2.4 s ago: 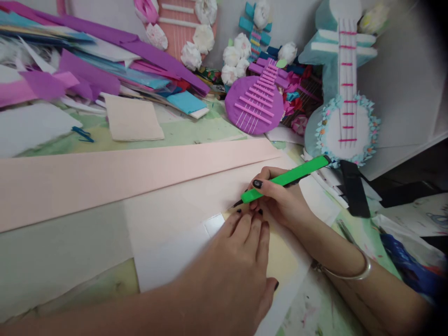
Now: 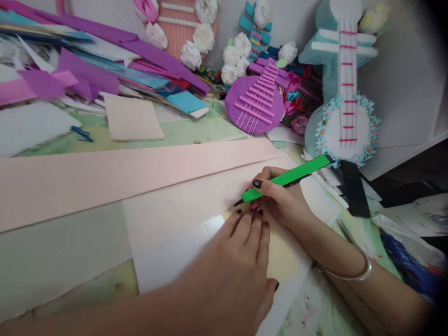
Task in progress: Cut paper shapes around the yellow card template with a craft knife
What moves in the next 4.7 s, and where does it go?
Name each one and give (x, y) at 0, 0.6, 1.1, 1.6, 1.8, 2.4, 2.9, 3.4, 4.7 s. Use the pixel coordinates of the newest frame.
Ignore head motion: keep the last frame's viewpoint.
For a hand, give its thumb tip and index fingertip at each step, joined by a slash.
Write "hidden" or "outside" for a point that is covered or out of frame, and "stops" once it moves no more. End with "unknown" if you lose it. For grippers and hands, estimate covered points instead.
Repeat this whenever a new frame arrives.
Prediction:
green craft knife: (287, 177) (288, 177) (288, 177) (289, 177) (289, 178) (291, 175) (293, 174) (293, 174) (297, 174)
right hand: (252, 183)/(263, 191) (252, 182)/(265, 191) (254, 181)/(266, 191) (254, 181)/(266, 191) (254, 183)/(266, 192) (257, 180)/(268, 190) (258, 179)/(269, 188) (259, 178)/(270, 188) (262, 177)/(274, 188)

